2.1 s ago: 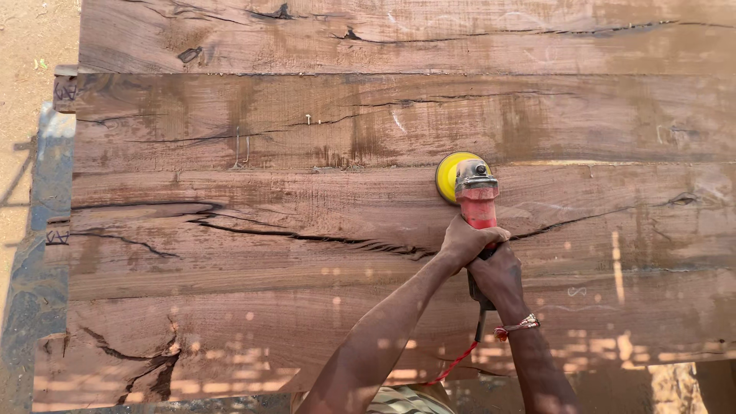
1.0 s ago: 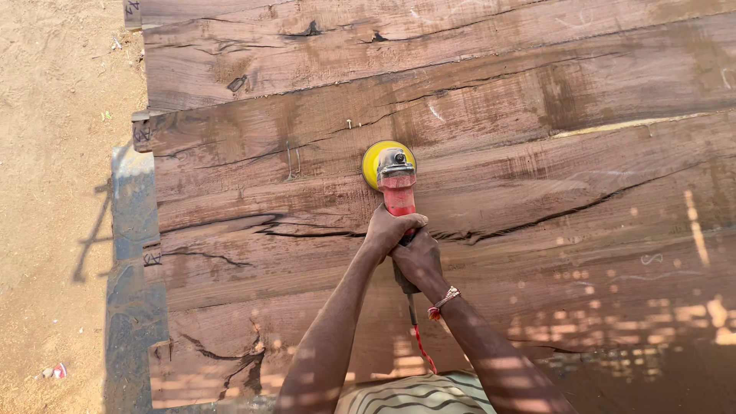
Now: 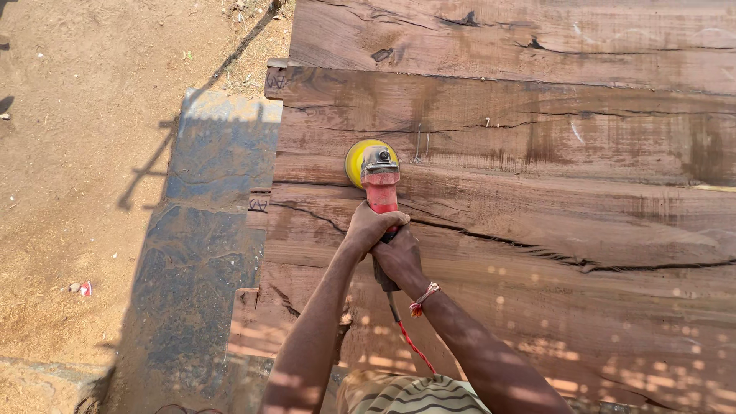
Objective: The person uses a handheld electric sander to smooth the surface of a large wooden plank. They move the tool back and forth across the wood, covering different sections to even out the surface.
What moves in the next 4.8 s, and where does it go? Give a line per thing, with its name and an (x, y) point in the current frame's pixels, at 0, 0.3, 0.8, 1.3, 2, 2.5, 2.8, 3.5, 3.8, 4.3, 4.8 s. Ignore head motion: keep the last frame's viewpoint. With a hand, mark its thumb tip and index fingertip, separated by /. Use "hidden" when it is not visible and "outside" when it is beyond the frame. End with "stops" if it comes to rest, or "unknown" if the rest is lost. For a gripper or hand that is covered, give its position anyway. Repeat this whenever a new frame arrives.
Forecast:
red electric sander with yellow disc: (381, 192) (333, 207) (475, 198) (377, 199) (521, 213) (452, 213) (446, 204) (319, 203) (368, 235) (374, 229) (379, 252)
left hand: (405, 220)/(397, 219) (363, 214)/(361, 219) (506, 227)/(493, 223) (409, 215)/(404, 219) (545, 251)/(527, 246) (487, 242)/(469, 232) (485, 237)/(459, 228) (356, 214)/(355, 217) (404, 251)/(395, 250) (403, 253)/(382, 238) (410, 268)/(397, 260)
right hand: (366, 245)/(385, 236) (349, 254)/(365, 253) (465, 249)/(489, 241) (386, 254)/(407, 233) (493, 266)/(517, 267) (447, 269)/(474, 260) (450, 267)/(476, 256) (347, 263)/(368, 239) (380, 292)/(404, 271) (377, 288)/(401, 270) (387, 306)/(407, 284)

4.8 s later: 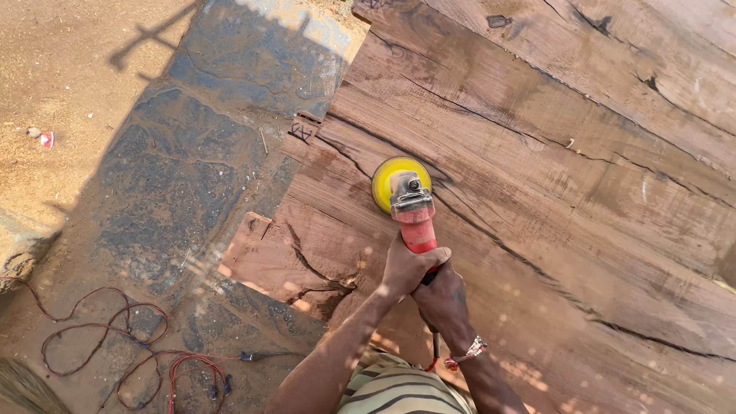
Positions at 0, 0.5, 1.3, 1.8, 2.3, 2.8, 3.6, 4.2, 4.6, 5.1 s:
red electric sander with yellow disc: (416, 224) (393, 217) (393, 235) (369, 189) (472, 261) (423, 237) (510, 277) (525, 321) (647, 371) (491, 275)
left hand: (446, 250)/(431, 238) (421, 243)/(407, 233) (426, 258)/(414, 251) (399, 211)/(385, 206) (488, 300)/(464, 271) (451, 264)/(438, 258) (539, 313)/(521, 294) (559, 360)/(539, 339) outside/(620, 378) (525, 301)/(514, 300)
right hand: (407, 277)/(429, 263) (388, 274)/(409, 255) (396, 288)/(413, 276) (370, 242)/(393, 227) (443, 304)/(460, 302) (420, 294)/(439, 275) (483, 317)/(502, 311) (505, 374)/(520, 364) (602, 393)/(611, 399) (493, 327)/(506, 305)

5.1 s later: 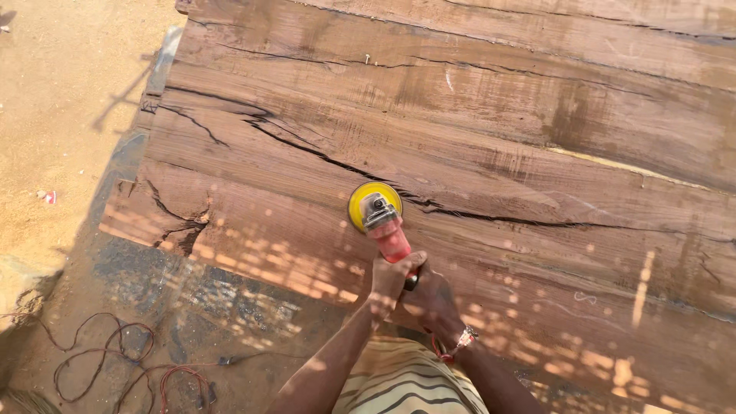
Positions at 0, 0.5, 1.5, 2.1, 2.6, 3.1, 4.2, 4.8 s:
red electric sander with yellow disc: (388, 235) (399, 177) (434, 187) (405, 154) (484, 179) (353, 150) (339, 144) (437, 152)
left hand: (423, 255)/(417, 257) (427, 198)/(421, 199) (459, 217)/(445, 210) (431, 174)/(421, 173) (507, 212)/(490, 209) (383, 168)/(377, 171) (369, 157)/(365, 162) (465, 173)/(456, 173)
right hand: (395, 288)/(418, 266) (393, 227)/(420, 215) (423, 239)/(445, 234) (401, 210)/(427, 196) (464, 231)/(492, 226) (358, 208)/(383, 197) (349, 195)/(371, 184) (428, 205)/(456, 196)

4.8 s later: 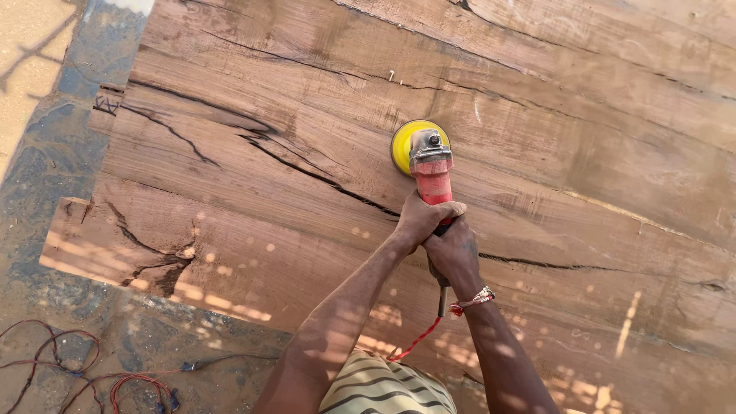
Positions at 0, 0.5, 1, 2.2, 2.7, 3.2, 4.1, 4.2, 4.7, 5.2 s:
red electric sander with yellow disc: (432, 179) (507, 208) (349, 158) (381, 180) (549, 224) (590, 230) (448, 224) (494, 238) (596, 260) (622, 278)
left hand: (462, 207)/(450, 203) (524, 247)/(511, 243) (383, 179)/(375, 184) (415, 203)/(405, 205) (581, 264)/(561, 254) (621, 267)/(596, 259) (479, 255)/(464, 245) (522, 274)/(500, 255) (628, 307)/(594, 284) (638, 319)/(601, 288)
right hand: (421, 232)/(446, 222) (474, 249)/(492, 252) (355, 215)/(374, 201) (390, 239)/(407, 226) (521, 274)/(546, 268) (566, 274)/(579, 275) (434, 282)/(460, 266) (474, 289)/(498, 281) (566, 306)/(591, 305) (582, 310)/(597, 311)

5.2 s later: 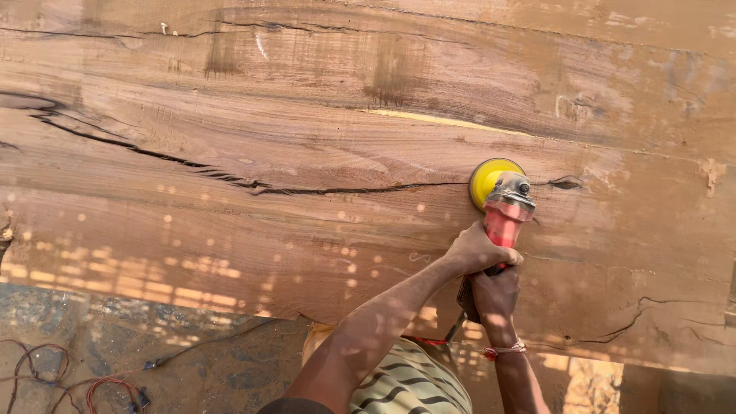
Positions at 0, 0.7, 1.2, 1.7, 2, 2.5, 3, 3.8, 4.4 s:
red electric sander with yellow disc: (504, 221) (385, 224) (472, 222) (328, 199) (399, 187) (499, 205) (465, 216) (446, 225) (543, 226)
left hand: (518, 258)/(492, 235) (412, 250)/(397, 237) (486, 261)/(464, 242) (362, 214)/(356, 217) (430, 214)/(416, 209) (525, 242)/(501, 228) (483, 252)/(461, 231) (471, 257)/(457, 247) (552, 270)/(528, 253)
right hand: (466, 259)/(487, 258) (379, 278)/(402, 263) (445, 267)/(468, 266) (344, 258)/(363, 238) (392, 239)/(416, 226) (478, 254)/(500, 254) (437, 261)/(465, 255) (436, 278)/(462, 266) (501, 260)/(511, 262)

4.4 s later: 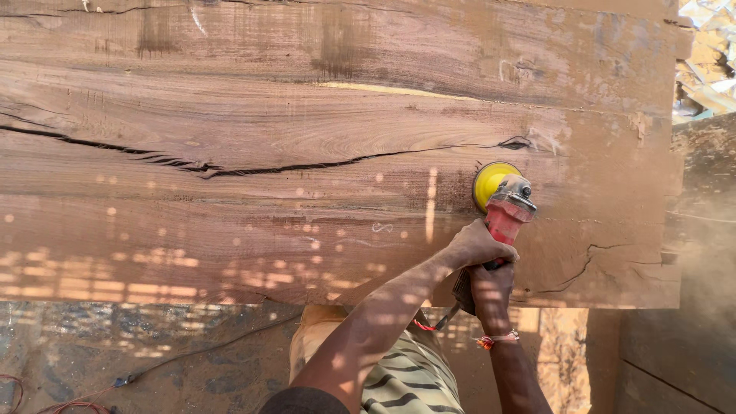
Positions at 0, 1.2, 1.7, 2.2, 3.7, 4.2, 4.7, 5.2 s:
red electric sander with yellow disc: (506, 217) (467, 253) (506, 248) (546, 241) (329, 238) (266, 214) (284, 226) (424, 237)
left hand: (515, 260)/(492, 244) (492, 283)/(475, 273) (542, 277)/(519, 263) (564, 280)/(540, 268) (362, 255)/(352, 251) (300, 230)/(296, 232) (310, 248)/(296, 235) (451, 273)/(432, 259)
right hand: (468, 252)/(477, 253) (452, 297)/(470, 289) (492, 298)/(517, 288) (515, 285)/(532, 286) (345, 293)/(356, 275) (279, 272)/(300, 248) (300, 285)/(322, 262) (420, 295)/(439, 281)

